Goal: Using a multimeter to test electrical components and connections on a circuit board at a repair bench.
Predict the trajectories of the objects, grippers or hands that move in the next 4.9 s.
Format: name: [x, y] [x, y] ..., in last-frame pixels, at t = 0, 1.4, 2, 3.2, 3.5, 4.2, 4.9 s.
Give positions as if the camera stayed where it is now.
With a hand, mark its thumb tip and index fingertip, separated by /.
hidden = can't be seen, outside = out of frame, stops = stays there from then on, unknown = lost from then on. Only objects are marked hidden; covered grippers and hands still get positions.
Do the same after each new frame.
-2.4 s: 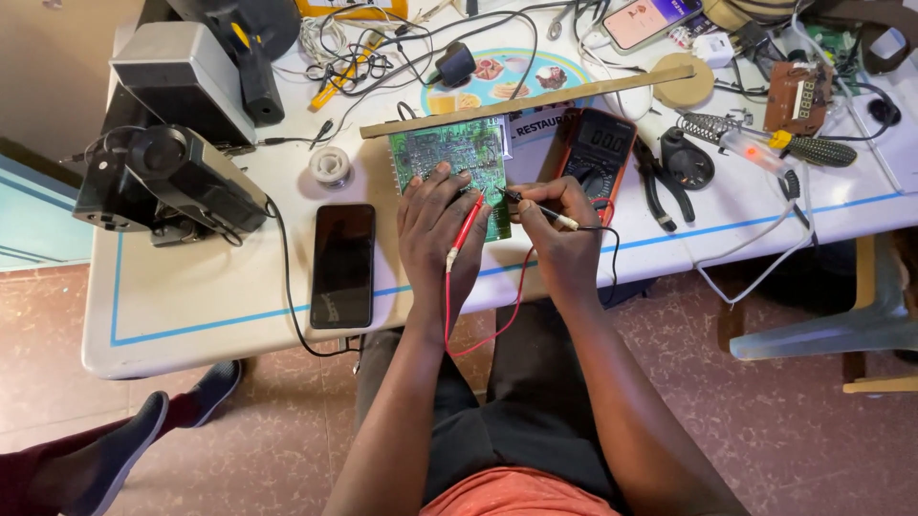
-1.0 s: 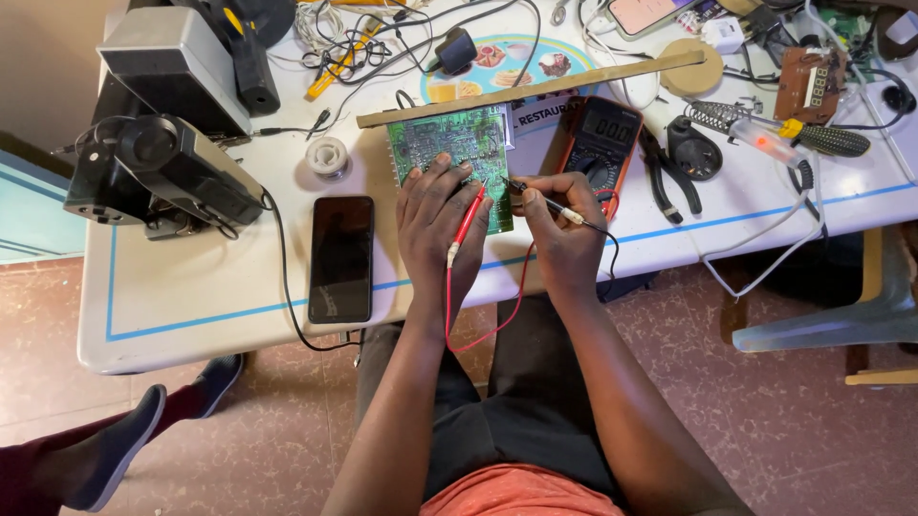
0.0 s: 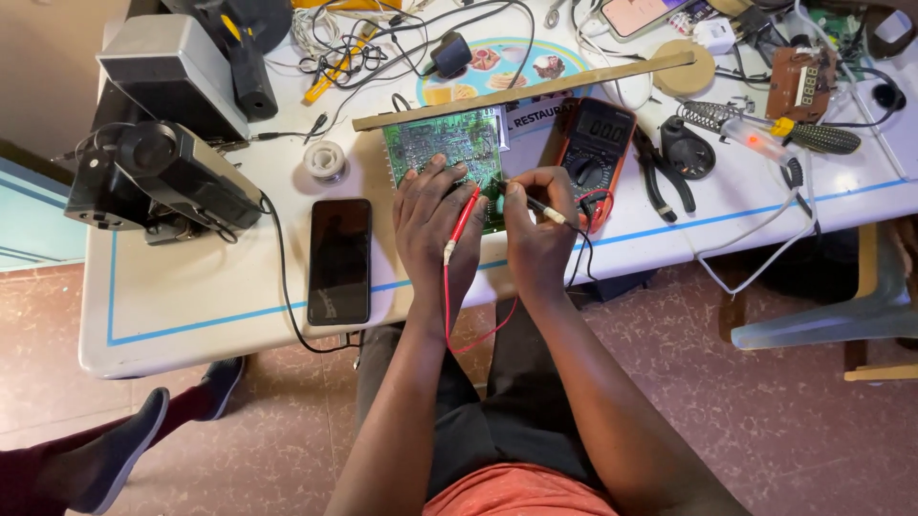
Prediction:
red multimeter probe: [462, 224] [431, 316] [465, 338] [549, 203] [544, 204] [541, 206] [538, 212]
black multimeter probe: [536, 205] [496, 293] hidden [455, 225] [454, 228] stops
left hand: [490, 193]/[477, 185] [462, 312]/[466, 302] [481, 343]/[499, 347] [479, 200]/[477, 203] [476, 203]/[476, 207] [474, 205]/[476, 214] [475, 206]/[476, 214]
right hand: [517, 186]/[517, 186] [491, 310]/[481, 298] [472, 355]/[451, 318] [519, 188]/[524, 179] [518, 187]/[522, 187] [514, 191]/[520, 192] [515, 198]/[520, 194]

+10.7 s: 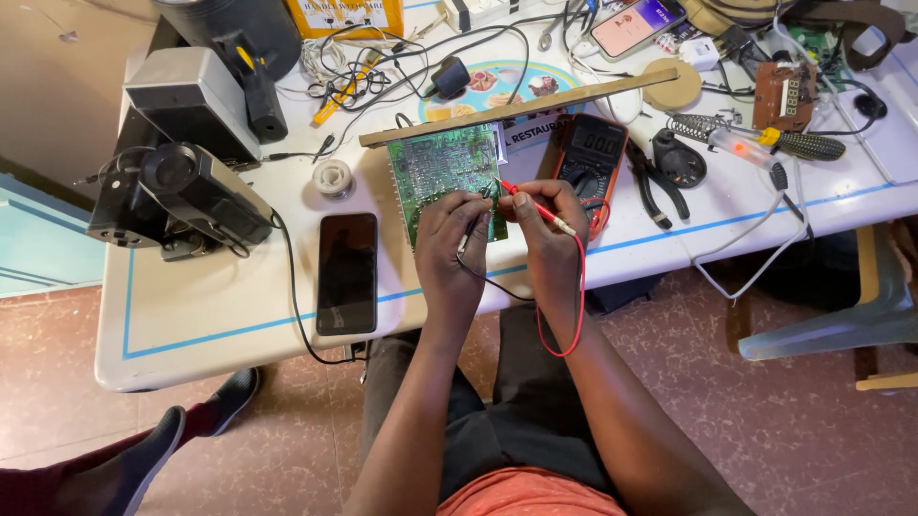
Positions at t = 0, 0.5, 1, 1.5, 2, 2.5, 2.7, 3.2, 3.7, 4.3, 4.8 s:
red multimeter probe: [539, 209] [536, 206] [537, 206] [565, 258] [531, 265] [514, 259] [501, 258] [499, 255] [506, 246] [506, 233] [513, 235]
black multimeter probe: [468, 234] [467, 234] [466, 234] [402, 306] [397, 284] stops
left hand: [486, 209]/[489, 204] [484, 210]/[489, 204] [485, 209]/[488, 203] [411, 267]/[420, 247] [408, 268]/[395, 245] [411, 267]/[402, 251] [411, 265]/[403, 250] [421, 263]/[415, 252] [420, 266]/[416, 255] stops
right hand: [518, 194]/[518, 190] [514, 192]/[517, 189] [515, 195]/[515, 189] [549, 238]/[544, 244] [511, 254]/[508, 248] [493, 251]/[501, 248] [480, 253]/[488, 245] [480, 245]/[486, 242] [485, 244]/[490, 239] [490, 232]/[499, 229] [496, 232]/[506, 231]

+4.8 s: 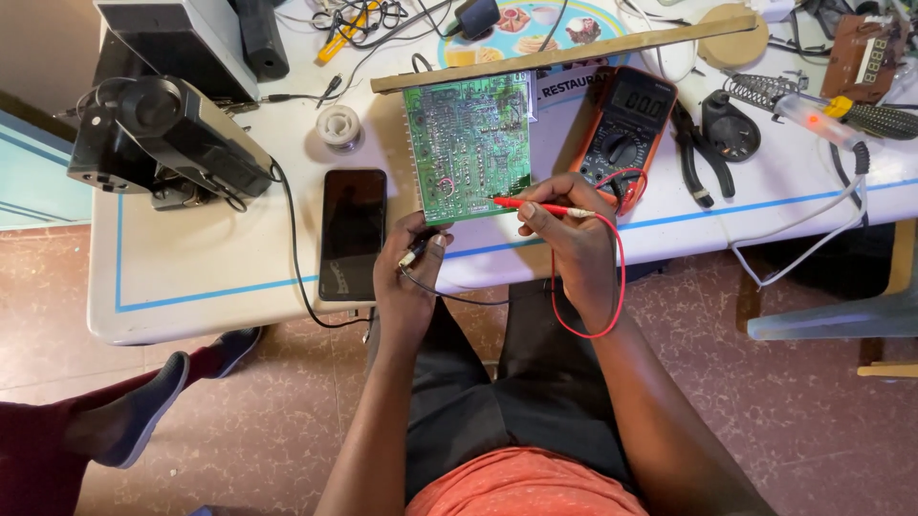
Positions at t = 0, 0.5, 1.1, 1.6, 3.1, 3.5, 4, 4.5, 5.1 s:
red multimeter probe: [542, 206] [541, 206] [542, 206] [535, 211] [531, 219] [528, 216] [528, 210] [526, 201] [621, 197]
right hand: [523, 202]/[534, 200] [527, 201]/[537, 199] [526, 202]/[536, 200] [515, 202]/[526, 203] [508, 211]/[520, 208] [503, 208]/[514, 205] [506, 208]/[518, 205] [504, 191]/[514, 190] [612, 185]/[602, 181]

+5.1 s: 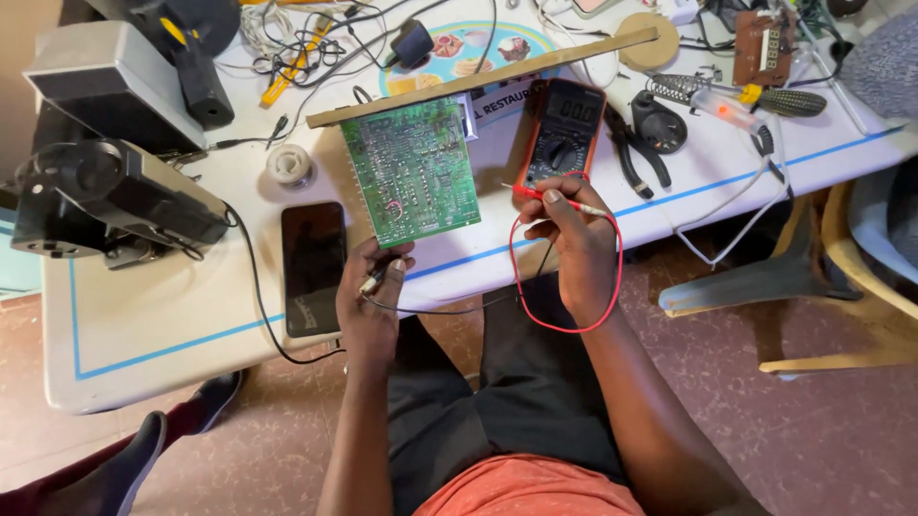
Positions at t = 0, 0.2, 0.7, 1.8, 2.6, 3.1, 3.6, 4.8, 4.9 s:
red multimeter probe: [559, 201] [588, 195] [558, 216] [609, 199] [680, 270] [792, 383] [525, 201] [501, 201] [499, 202]
right hand: [549, 191]/[540, 188] [580, 183]/[572, 180] [535, 204]/[526, 195] [568, 171]/[549, 171] [635, 253]/[626, 309] [640, 244]/[627, 234] [486, 181]/[493, 175] [472, 184]/[488, 188] [471, 184]/[488, 188]

